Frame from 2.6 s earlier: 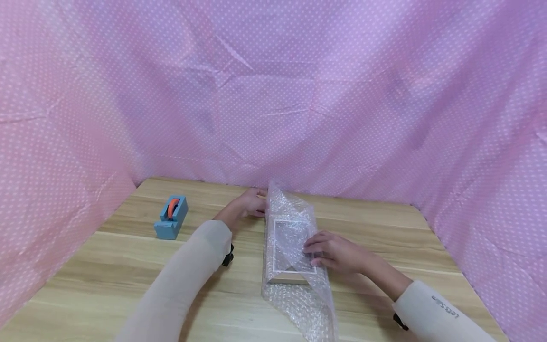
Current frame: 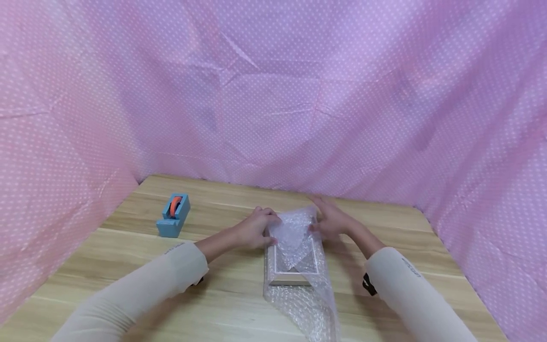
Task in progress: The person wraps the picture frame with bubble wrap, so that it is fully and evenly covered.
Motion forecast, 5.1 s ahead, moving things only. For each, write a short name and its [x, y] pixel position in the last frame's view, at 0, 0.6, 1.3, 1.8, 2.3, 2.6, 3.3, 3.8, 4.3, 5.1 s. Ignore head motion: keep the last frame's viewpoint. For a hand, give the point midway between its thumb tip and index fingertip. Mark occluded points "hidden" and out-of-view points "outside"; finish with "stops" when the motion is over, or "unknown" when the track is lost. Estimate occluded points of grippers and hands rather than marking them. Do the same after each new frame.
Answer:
left hand: [277, 234] [277, 231] [274, 240] [275, 235] [279, 238] [281, 238] [284, 240] stops
right hand: [308, 213] [302, 222] [313, 228] [306, 228] [300, 232] [298, 233] [300, 234] [327, 274] [328, 293] [325, 265]

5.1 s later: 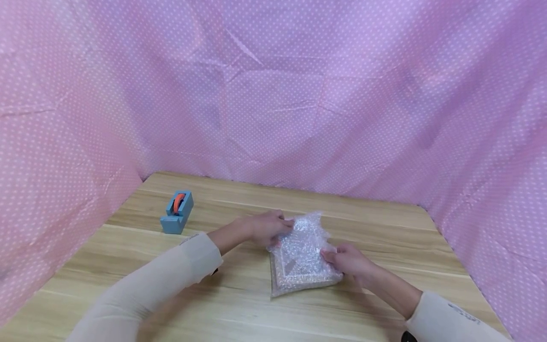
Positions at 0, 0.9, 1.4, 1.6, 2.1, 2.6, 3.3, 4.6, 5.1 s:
bubble wrap sheet: [303, 255] [304, 255] [304, 254] [303, 253] [305, 255] [305, 254] [303, 239] [282, 237] [282, 237]
wooden picture frame: [301, 255] [302, 255] [302, 254] [302, 254] [304, 256] [305, 255] [305, 240] [284, 239] [284, 240]
left hand: [285, 241] [292, 253] [293, 260] [294, 260] [294, 261] [294, 267] [295, 265] [273, 263] [273, 265]
right hand: [326, 261] [325, 258] [326, 258] [325, 257] [312, 242] [313, 244] [312, 232] [292, 234] [291, 235]

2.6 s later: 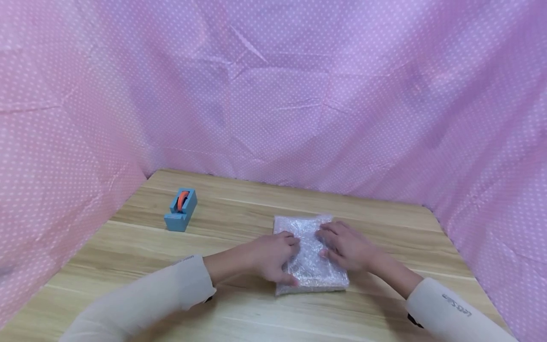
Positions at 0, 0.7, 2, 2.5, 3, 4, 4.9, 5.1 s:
bubble wrap sheet: [309, 254] [307, 239] [286, 237] stops
wooden picture frame: [309, 255] [308, 240] [287, 239] stops
left hand: [298, 268] [298, 265] [276, 263] [277, 264] [276, 257] [214, 205] [167, 206] [166, 211]
right hand: [317, 244] [316, 232] [296, 234] stops

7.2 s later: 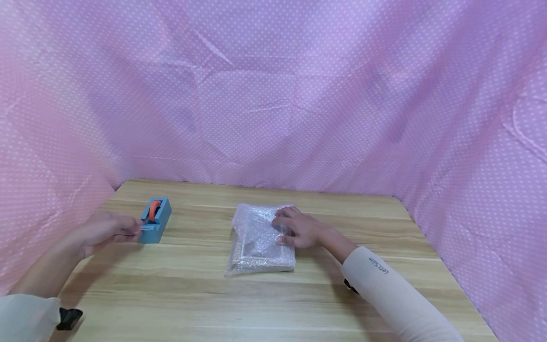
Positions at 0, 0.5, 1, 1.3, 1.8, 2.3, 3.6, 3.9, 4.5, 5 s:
piece of clear tape: [145, 228] [145, 231] [143, 232] [143, 233] [144, 235] [135, 240] [221, 215] [237, 219] [260, 225] [258, 234]
left hand: [135, 232] [125, 246] [132, 248] [129, 249] [124, 247] [124, 249] [218, 221] [232, 224] [254, 231] [251, 239]

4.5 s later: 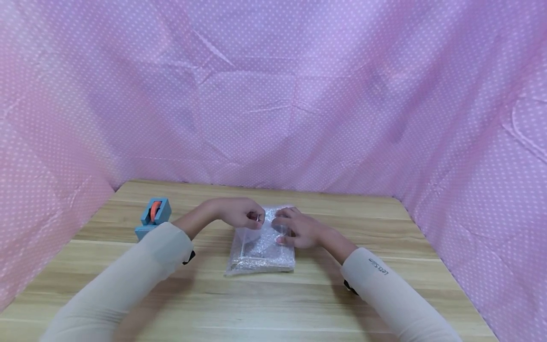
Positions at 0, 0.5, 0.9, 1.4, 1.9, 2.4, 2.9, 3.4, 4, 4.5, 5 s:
piece of clear tape: [260, 225] [258, 234] [260, 237] [260, 239] [262, 239] [261, 239] [260, 238] hidden hidden hidden hidden
left hand: [254, 230] [251, 239] [254, 243] [251, 242] [257, 242] [258, 242] [247, 240] [243, 242] [241, 238] [252, 250] [255, 252]

